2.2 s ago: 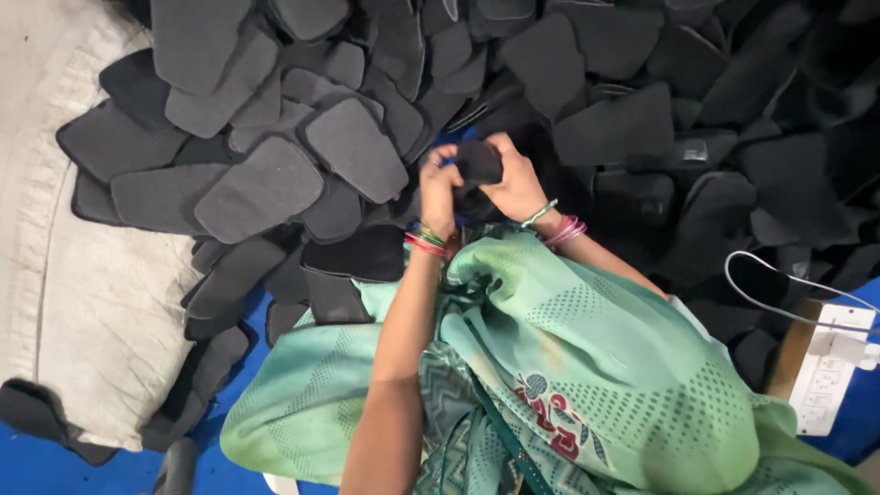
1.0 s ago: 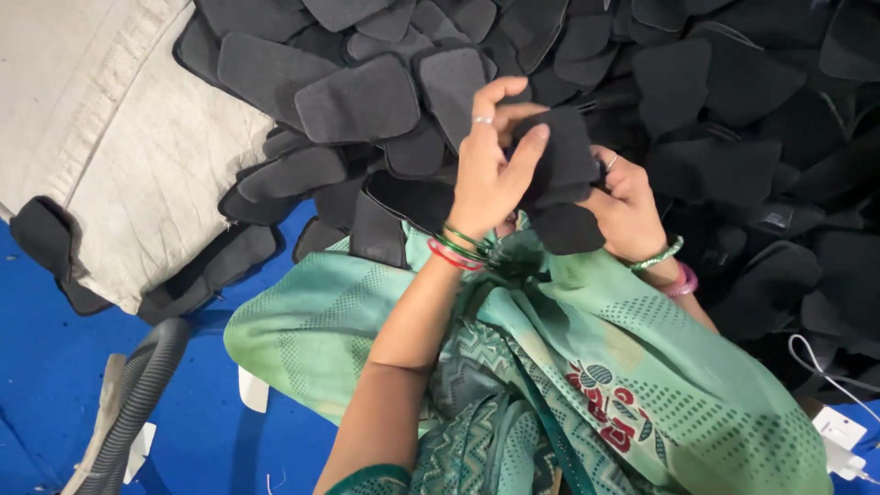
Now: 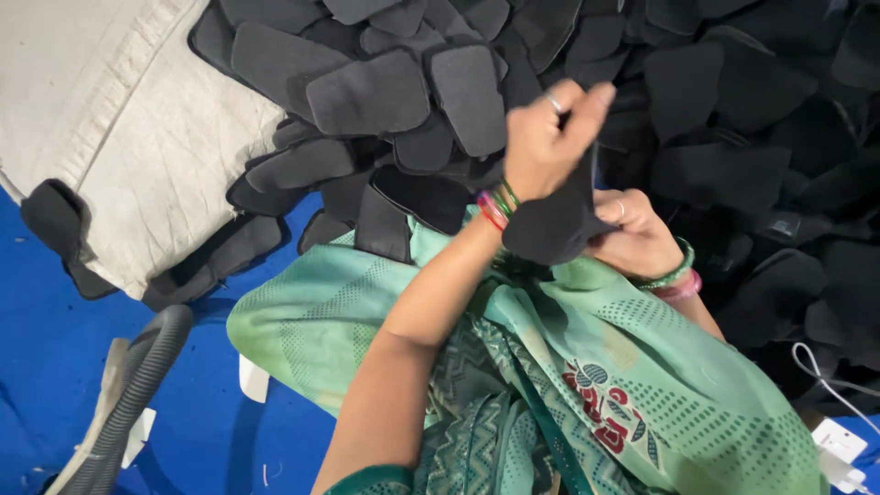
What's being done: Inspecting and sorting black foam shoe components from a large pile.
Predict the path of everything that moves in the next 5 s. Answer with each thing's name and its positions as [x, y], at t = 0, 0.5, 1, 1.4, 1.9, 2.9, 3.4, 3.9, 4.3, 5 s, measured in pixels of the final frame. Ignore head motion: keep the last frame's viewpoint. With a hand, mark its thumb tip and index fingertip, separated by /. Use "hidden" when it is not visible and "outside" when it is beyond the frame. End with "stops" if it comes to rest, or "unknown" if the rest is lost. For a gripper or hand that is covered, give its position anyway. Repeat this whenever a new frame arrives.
black foam shoe tongue with logo: [557, 217] [614, 168] [611, 174] [583, 175] [592, 193] [587, 188] [572, 230] [562, 213] [562, 249] [571, 174]
left hand: [599, 85]/[574, 110] [605, 110]/[575, 123] [601, 96]/[576, 110] [604, 114]/[579, 121] [630, 162]/[617, 153] [538, 219]/[513, 248] [581, 298]/[552, 329] [593, 262]/[597, 279] [599, 318]/[560, 328] [567, 210]/[563, 181]
right hand: [586, 246]/[573, 235] [560, 184]/[577, 150] [611, 175]/[584, 181] [543, 252]/[542, 243] [596, 205]/[586, 282] [611, 174]/[577, 173] [609, 130]/[542, 162] [577, 133]/[528, 156] [533, 149]/[509, 192] [595, 197]/[575, 159]

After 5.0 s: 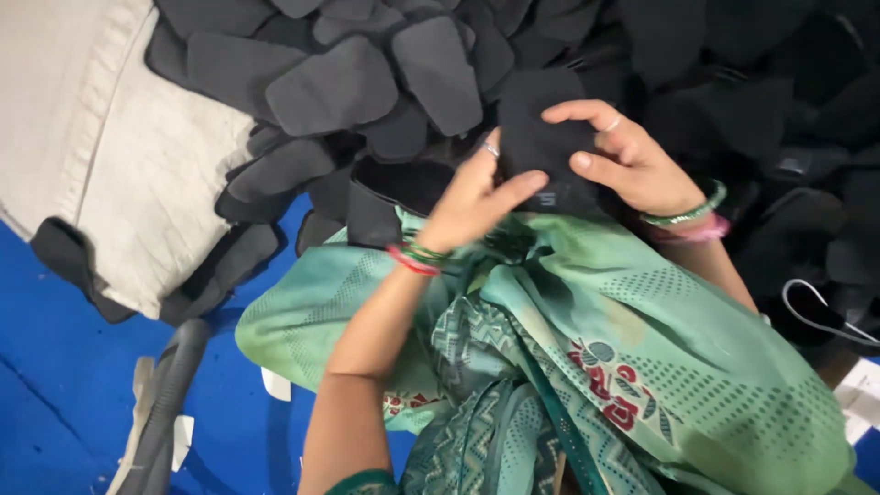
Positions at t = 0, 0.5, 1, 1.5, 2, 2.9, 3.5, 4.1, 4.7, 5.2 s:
black foam shoe tongue with logo: [437, 74] [432, 79] [527, 137] [519, 142] [541, 152] [536, 160] [539, 159] [557, 139] [548, 113] [543, 129]
left hand: [548, 182]/[542, 150] [446, 141]/[443, 113] [526, 171]/[523, 163] [510, 153]/[505, 147] [514, 169]/[526, 154] [516, 153]/[519, 131] [530, 163]/[537, 151] [537, 99]/[563, 84] [500, 75]/[515, 67] [506, 76]/[512, 64]
right hand: [575, 162]/[552, 124] outside [545, 189]/[533, 157] [526, 181]/[529, 140] [544, 157]/[548, 132] [548, 166]/[551, 142] [543, 161]/[552, 135] [581, 151]/[579, 103] [553, 142]/[582, 80] [576, 140]/[564, 83]

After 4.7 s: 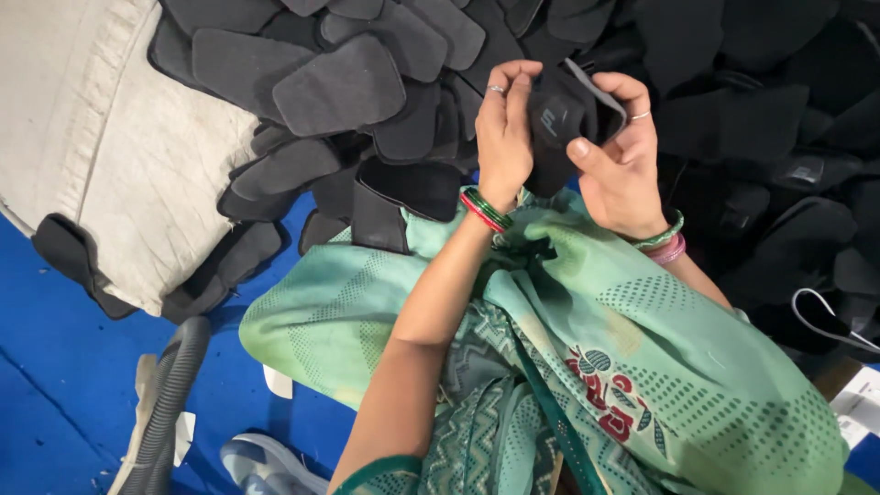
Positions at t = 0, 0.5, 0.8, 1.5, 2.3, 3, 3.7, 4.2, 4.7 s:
black foam shoe tongue with logo: [567, 121] [561, 137] [582, 128] [560, 130] [565, 167] [581, 178] [598, 111] [582, 166] [559, 190]
left hand: [519, 79]/[534, 71] [524, 81]/[531, 68] [549, 103]/[563, 95] [524, 98]/[545, 100] [545, 177]/[540, 141] [605, 164]/[597, 148] [521, 86]/[551, 79] [589, 221]/[554, 265] [595, 235]/[568, 266]
right hand: [571, 151]/[604, 88] [596, 150]/[585, 90] [628, 121]/[579, 75] [614, 175]/[589, 106] [560, 192]/[549, 200] [578, 218]/[561, 265] [648, 99]/[606, 80] [617, 96]/[563, 96] [561, 99]/[558, 105]

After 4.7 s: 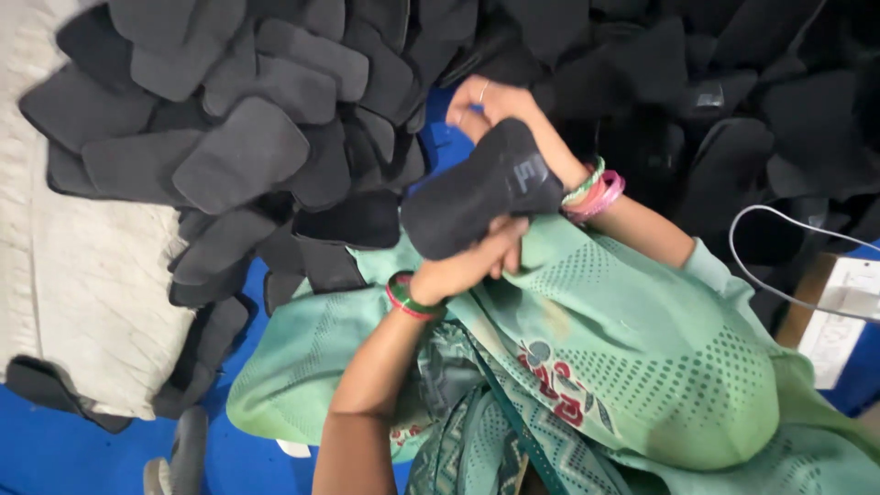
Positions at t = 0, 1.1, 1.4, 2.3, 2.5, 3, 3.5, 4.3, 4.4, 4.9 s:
black foam shoe tongue with logo: [478, 190] [470, 179] [449, 167] hidden hidden hidden hidden hidden hidden hidden
dark grey foam shoe tongue: [316, 58] [316, 58] [316, 58] [316, 58] [316, 58] [458, 118] [315, 91] [222, 108] stops
black foam shoe tongue with logo: [386, 80] [386, 80] [386, 80] [386, 80] [386, 80] [498, 155] [481, 145] [460, 139] [461, 139] [472, 157]
left hand: [524, 223]/[510, 259] [501, 232]/[489, 250] [486, 204]/[476, 211] [411, 168]/[396, 147] [377, 123]/[374, 91] [462, 170]/[465, 157] [346, 128]/[345, 91] [461, 184]/[472, 153] [463, 181]/[470, 152] [459, 173]/[462, 159]
right hand: [454, 101]/[456, 107] [479, 111]/[485, 108] [481, 107]/[481, 109] [710, 23]/[673, 8] outside [534, 83]/[532, 75] [493, 157]/[494, 118] [500, 161]/[473, 148] [499, 156]/[474, 145] [491, 184]/[478, 153]

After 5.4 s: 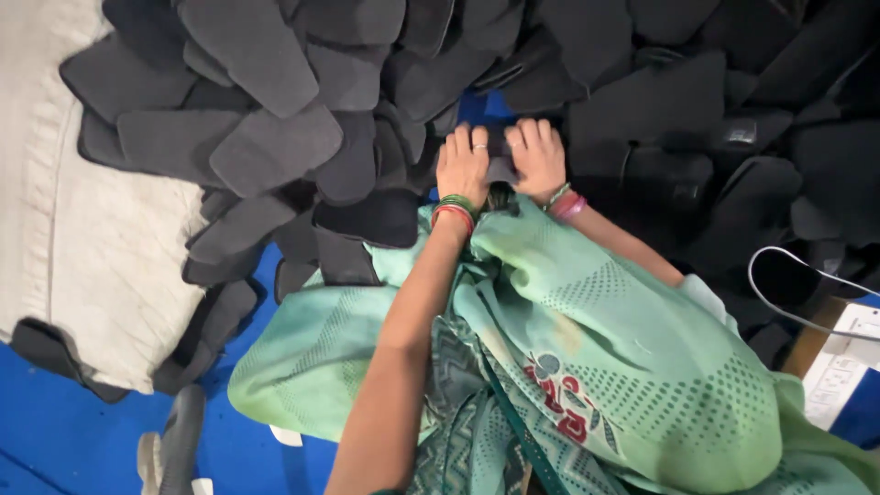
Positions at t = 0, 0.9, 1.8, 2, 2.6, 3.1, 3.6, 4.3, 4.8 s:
black foam shoe tongue with logo: [499, 154] [502, 142] [501, 107] [498, 142] [492, 128] [457, 152] [464, 156] [556, 118] [489, 127]
left hand: [485, 154]/[486, 134] [494, 139]/[498, 134] [477, 68]/[466, 74] [474, 65]/[470, 79] [444, 72]/[428, 67] [479, 80]/[492, 93] [528, 126]/[517, 115] [445, 151]/[411, 114] [455, 72]/[468, 88]
right hand: [506, 154]/[507, 131] [514, 159]/[512, 128] [530, 114]/[538, 81] [508, 156]/[513, 114] [525, 156]/[519, 99] [577, 108]/[490, 75] [592, 96]/[488, 85] [664, 30]/[537, 22] [485, 184]/[475, 132]

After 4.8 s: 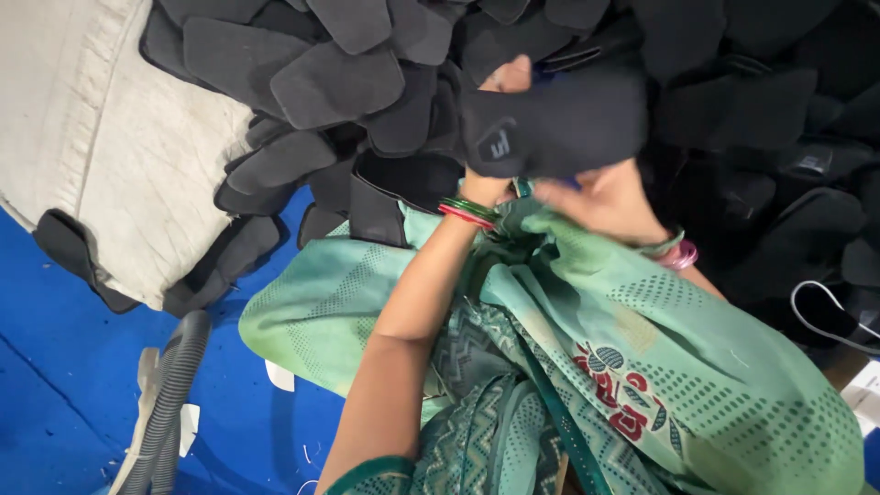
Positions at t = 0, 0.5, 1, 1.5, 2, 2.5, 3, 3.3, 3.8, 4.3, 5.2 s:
black foam shoe tongue with logo: [553, 127] [587, 120] [572, 166] [579, 119] [568, 144] [581, 114] [528, 182] [515, 198] [604, 109] hidden hidden
dark grey foam shoe tongue: [503, 42] [503, 42] [503, 42] [503, 42] [503, 42] [503, 42] [503, 42] [503, 42] [503, 42] [520, 36] [547, 91]
left hand: [525, 66]/[531, 85] [579, 133]/[575, 86] [584, 121]/[565, 126] [510, 84]/[519, 140] [532, 104]/[493, 147] [497, 100]/[535, 109] [490, 252]/[461, 259] [482, 246]/[482, 264] [549, 144]/[540, 135] [518, 59]/[509, 22] [524, 145]/[546, 122]
right hand: [542, 180]/[547, 127] [599, 147]/[569, 202] [579, 173]/[568, 257] [589, 131]/[566, 141] [565, 177]/[549, 165] [617, 117]/[567, 118] [544, 157]/[518, 150] [538, 185]/[507, 174] [626, 109]/[636, 62] [875, 66]/[873, 42] [574, 119]/[583, 112]

